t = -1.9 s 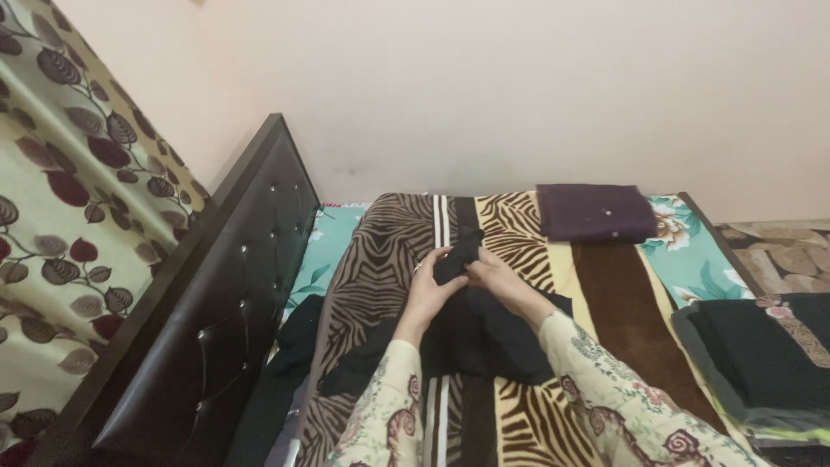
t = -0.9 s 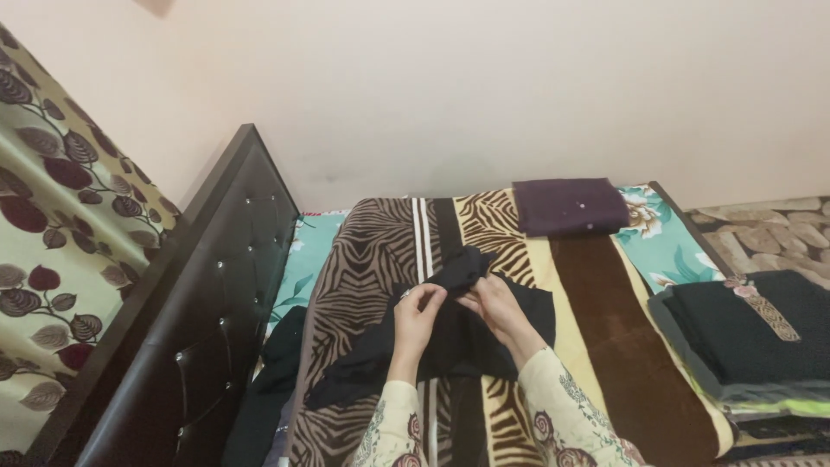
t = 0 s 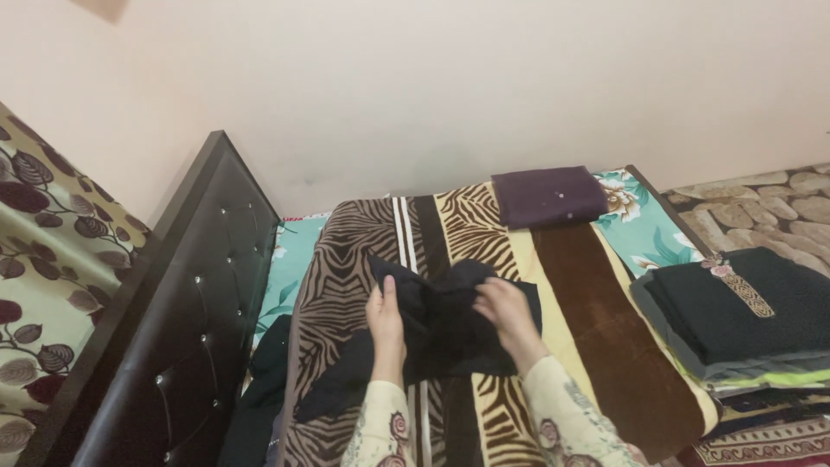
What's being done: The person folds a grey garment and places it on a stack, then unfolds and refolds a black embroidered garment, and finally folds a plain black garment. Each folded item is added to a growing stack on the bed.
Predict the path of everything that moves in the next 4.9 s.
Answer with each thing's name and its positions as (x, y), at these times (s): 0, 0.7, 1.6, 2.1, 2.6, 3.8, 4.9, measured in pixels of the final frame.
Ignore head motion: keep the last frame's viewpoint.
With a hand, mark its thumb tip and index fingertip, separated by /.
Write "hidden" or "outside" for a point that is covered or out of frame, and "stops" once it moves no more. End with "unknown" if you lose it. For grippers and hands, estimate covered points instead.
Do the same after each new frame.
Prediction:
plain black garment: (441, 331) (439, 312) (505, 285) (496, 291) (485, 306) (417, 226) (403, 268)
left hand: (384, 278)/(394, 276) (420, 240)/(414, 232) (334, 242)/(338, 232) (308, 226)/(313, 218) (490, 212)/(483, 184) (225, 112)/(222, 113) (168, 176)/(158, 177)
right hand: (478, 286)/(482, 282) (430, 210)/(428, 203) (701, 101)/(697, 110) (674, 134)/(678, 138) (465, 205)/(473, 174) (572, 180)/(567, 156) (576, 180)/(558, 164)

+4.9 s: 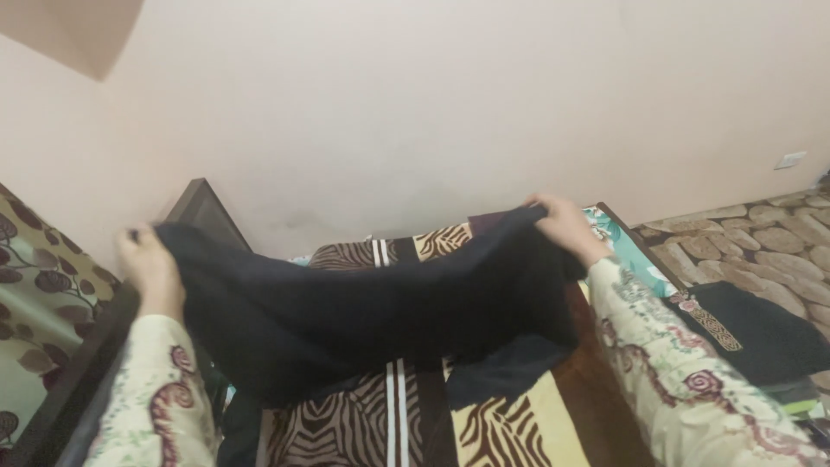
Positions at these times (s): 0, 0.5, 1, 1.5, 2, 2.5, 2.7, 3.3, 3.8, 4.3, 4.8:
plain black garment: (379, 311) (431, 351) (446, 343) (426, 354) (440, 356) (430, 368) (428, 363) (431, 371) (429, 372) (427, 384) (437, 372)
left hand: (143, 225)/(133, 227) (419, 297)/(403, 262) (423, 286)/(427, 288) (403, 279)/(407, 278) (414, 332)/(432, 319) (416, 331)/(436, 326) (411, 324)/(424, 321) (410, 335)/(435, 325) (412, 337)/(435, 328) (444, 356)/(444, 336) (418, 360)/(406, 348)
right hand: (542, 222)/(524, 207) (448, 283)/(435, 265) (487, 271)/(485, 256) (440, 348)/(439, 338) (484, 331)/(473, 317) (468, 357)/(458, 336) (446, 397)/(460, 370) (472, 342)/(462, 334) (449, 336)/(442, 334) (445, 347)/(448, 344) (491, 386)/(491, 380)

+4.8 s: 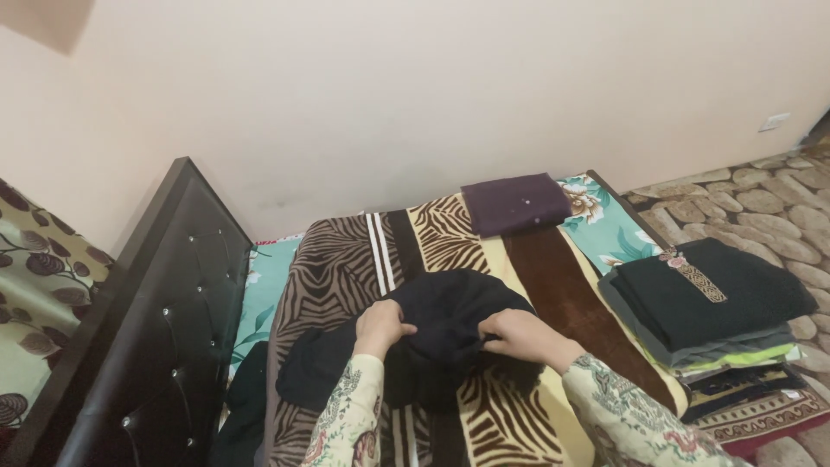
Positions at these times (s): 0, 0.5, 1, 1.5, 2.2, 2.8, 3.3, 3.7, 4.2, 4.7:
plain black garment: (431, 337) (425, 339) (429, 346) (434, 338) (435, 312) (440, 318) (444, 313) (443, 310) (437, 302) (409, 294)
left hand: (412, 328)/(399, 317) (429, 311)/(437, 306) (435, 304)/(436, 293) (417, 328)/(405, 296) (231, 325)/(228, 330) (252, 326)/(210, 338) (249, 320)/(237, 353) (250, 336)/(240, 344) (171, 356)/(177, 339) (144, 314)/(144, 302)
right hand: (483, 347)/(483, 341) (450, 340)/(443, 337) (440, 319)/(439, 304) (471, 279)/(466, 269) (620, 206)/(632, 223) (634, 198)/(645, 210) (631, 193)/(639, 208) (629, 189)/(639, 207) (630, 177)/(638, 187) (574, 195)/(576, 197)

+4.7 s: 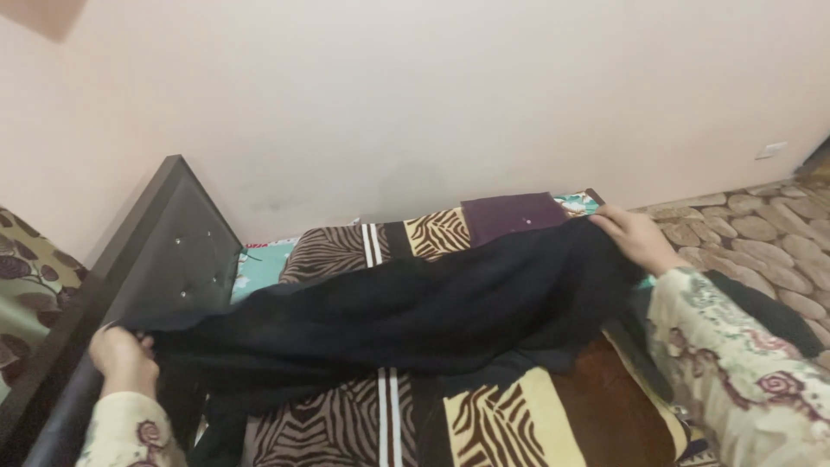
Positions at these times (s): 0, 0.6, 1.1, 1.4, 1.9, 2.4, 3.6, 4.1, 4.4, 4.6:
plain black garment: (415, 315) (444, 345) (431, 343) (434, 351) (439, 345) (429, 352) (423, 358) stops
left hand: (128, 325)/(129, 311) (406, 311)/(421, 267) (414, 285)/(414, 288) (413, 289)/(410, 291) (399, 302)/(397, 312) (396, 313)/(392, 326) (405, 320)/(402, 328) (407, 319)/(403, 325) (406, 318)/(403, 322) (407, 314)/(405, 318)
right hand: (592, 220)/(592, 221) (447, 276)/(445, 284) (458, 347)/(450, 340) (435, 349)/(429, 320) (461, 322)/(458, 318) (446, 333)/(440, 314) (455, 338)/(443, 341) (447, 323)/(439, 315) (452, 363)/(440, 364) (442, 355)/(437, 361)

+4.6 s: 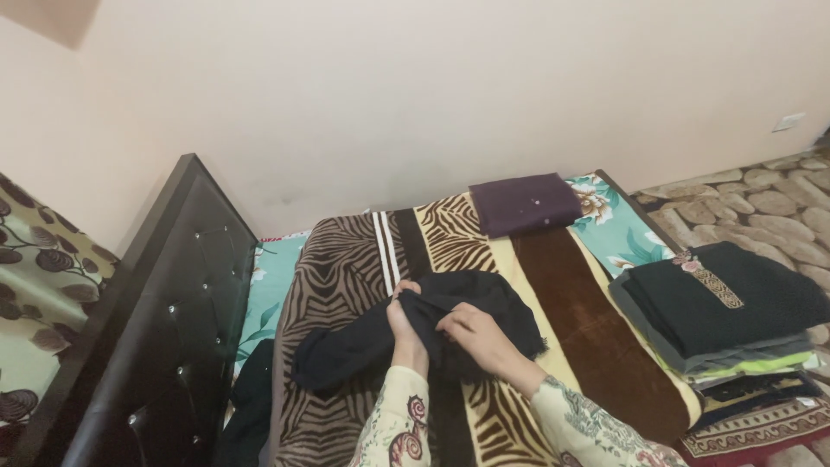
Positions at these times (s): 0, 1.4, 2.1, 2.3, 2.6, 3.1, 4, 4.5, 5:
plain black garment: (428, 331) (434, 317) (437, 314) (448, 321) (444, 296) (439, 305) (423, 313) (415, 320) (407, 330)
left hand: (411, 292)/(409, 295) (223, 326)/(231, 305) (164, 345)/(177, 329) (191, 339)/(199, 322) (213, 315)/(205, 307) (202, 276)/(205, 300) (396, 308)/(402, 328) (419, 332)/(423, 331) (401, 368)/(412, 334)
right hand: (443, 325)/(439, 331) (650, 219)/(659, 204) (689, 182)/(701, 186) (683, 169)/(680, 171) (667, 171)/(672, 171) (651, 168)/(657, 173) (440, 304)/(444, 295) (425, 342)/(429, 319) (443, 336)/(438, 341)

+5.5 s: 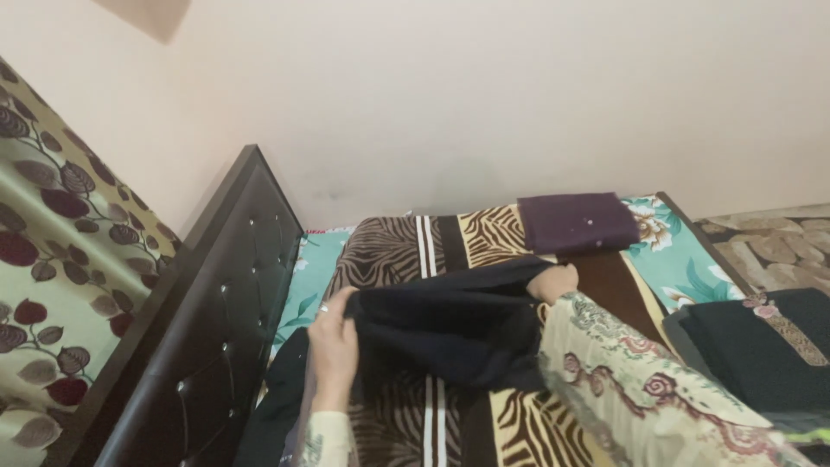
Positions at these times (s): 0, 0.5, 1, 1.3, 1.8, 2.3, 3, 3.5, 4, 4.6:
plain black garment: (444, 331) (412, 242) (439, 200) (450, 189) (446, 230) (443, 108) (459, 273) (469, 317) stops
left hand: (343, 325)/(352, 289) (262, 150)/(268, 130) (262, 75)/(275, 59) (279, 64)/(289, 49) (317, 113)/(319, 112) (290, 24)/(300, 12) (375, 328)/(384, 324) (383, 399)/(391, 407) (380, 331)/(382, 324) (404, 294)/(379, 294)
right hand: (529, 279)/(536, 280) (545, 166)/(563, 157) (630, 50)/(620, 47) (642, 26)/(634, 28) (578, 96)/(574, 100) (620, 11)/outside (608, 319)/(601, 302) (602, 380)/(600, 383) (569, 289)/(565, 288) (534, 279)/(553, 275)

